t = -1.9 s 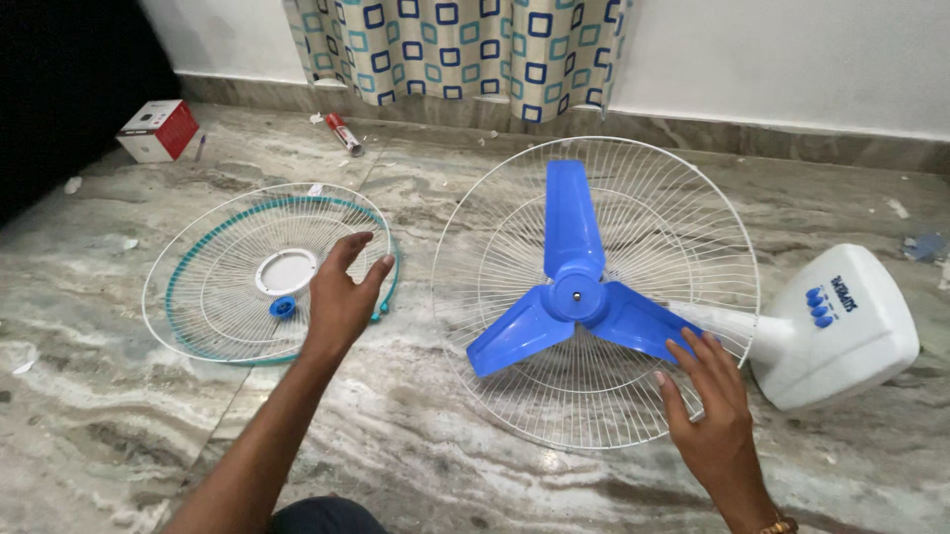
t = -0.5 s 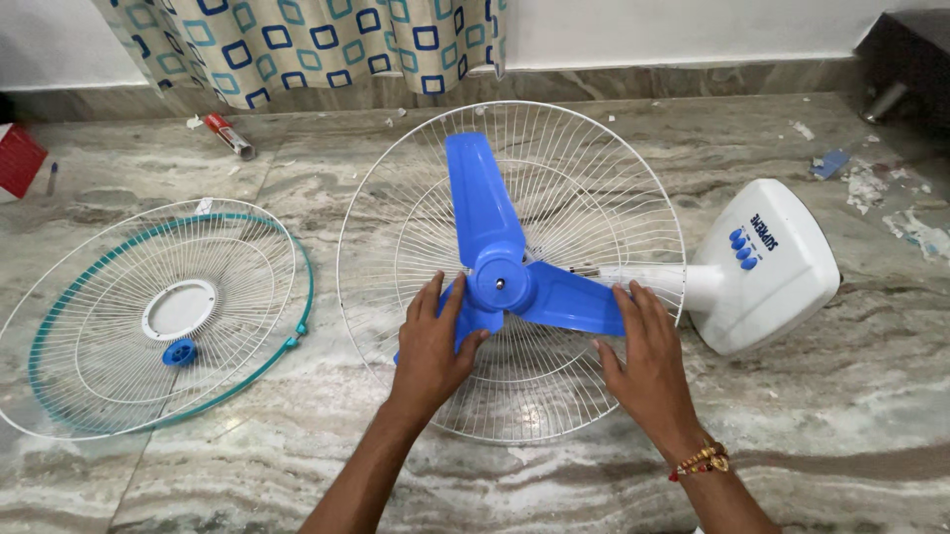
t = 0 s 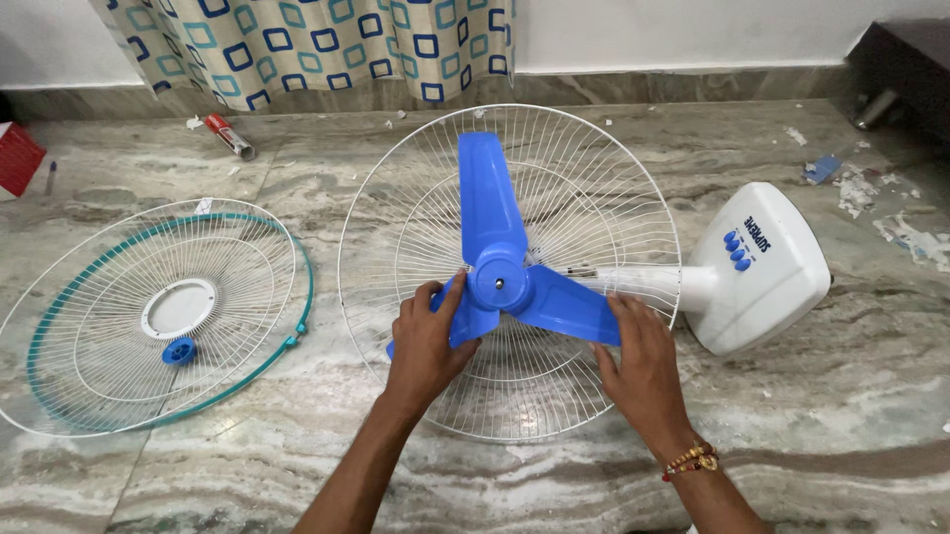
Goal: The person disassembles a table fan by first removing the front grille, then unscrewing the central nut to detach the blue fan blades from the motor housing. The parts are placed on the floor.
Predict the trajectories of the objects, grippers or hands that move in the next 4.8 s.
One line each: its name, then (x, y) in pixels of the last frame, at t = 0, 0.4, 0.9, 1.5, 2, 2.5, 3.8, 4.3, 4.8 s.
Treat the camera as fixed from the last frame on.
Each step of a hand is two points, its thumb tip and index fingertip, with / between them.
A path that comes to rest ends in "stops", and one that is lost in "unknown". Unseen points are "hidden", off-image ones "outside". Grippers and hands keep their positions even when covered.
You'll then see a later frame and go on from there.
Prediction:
left hand: (477, 346)/(460, 272) (480, 348)/(459, 273) (477, 344)/(444, 271) (474, 348)/(447, 269) (475, 357)/(453, 272) (489, 351)/(461, 270) (481, 357)/(445, 275) (483, 358)/(440, 278) (476, 346)/(417, 266)
right hand: (596, 345)/(613, 297) (596, 343)/(613, 297) (595, 347)/(615, 298) (590, 362)/(602, 307) (586, 348)/(611, 311) (612, 338)/(623, 313) (589, 377)/(631, 312) (591, 386)/(626, 322) (593, 385)/(630, 329)

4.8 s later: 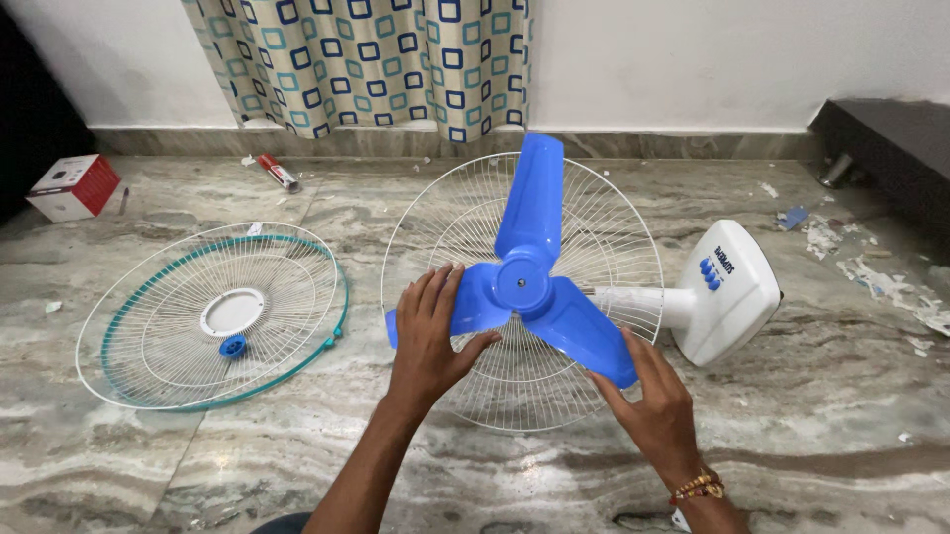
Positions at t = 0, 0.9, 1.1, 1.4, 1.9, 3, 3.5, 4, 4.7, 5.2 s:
blue three-blade fan propeller: (521, 282) (466, 243) (423, 229) (336, 229) (219, 252) (180, 300) (214, 304) stops
left hand: (499, 338)/(456, 268) (446, 324)/(397, 272) (418, 319)/(358, 277) (351, 319)/(283, 288) (257, 322)/(194, 329) (193, 347)/(143, 359) (213, 370)/(148, 354) (171, 381)/(160, 371) (177, 377)/(166, 358) (279, 305)/(250, 291)
right hand: (596, 379)/(628, 330) (600, 355)/(634, 311) (586, 358)/(608, 316) (568, 363)/(583, 326) (565, 364)/(572, 333) (568, 369)/(568, 344) (570, 367)/(566, 348) (574, 369)/(570, 351) (578, 370)/(572, 353) (592, 363)/(591, 340)

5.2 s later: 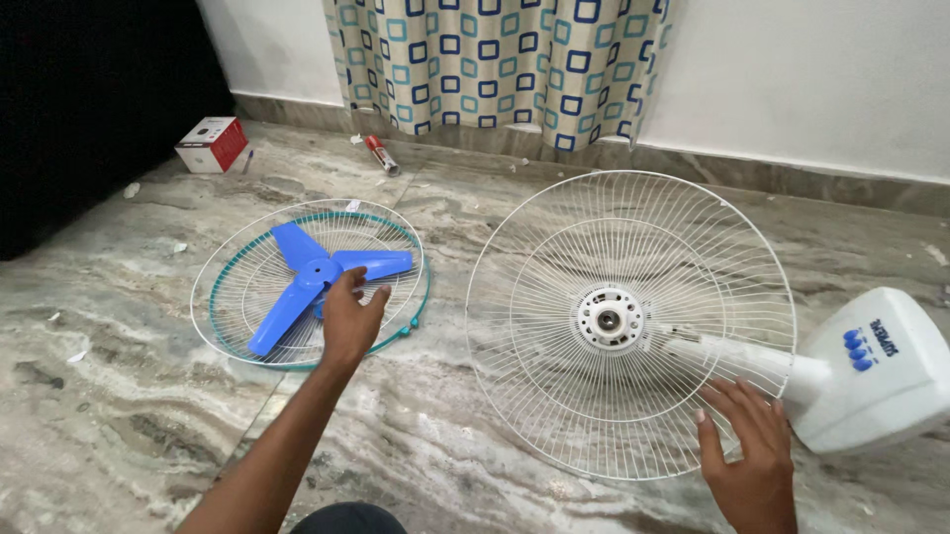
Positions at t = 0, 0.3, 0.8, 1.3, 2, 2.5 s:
left hand: (386, 289)/(362, 272) (454, 271)/(429, 253) (506, 289)/(467, 264) (507, 307)/(467, 296) (498, 333)/(469, 291) (513, 325)/(462, 284)
right hand: (704, 418)/(706, 393) (743, 415)/(751, 390) (802, 406)/(815, 388) (761, 406)/(824, 385) (726, 415)/(771, 377) (717, 412)/(797, 380)

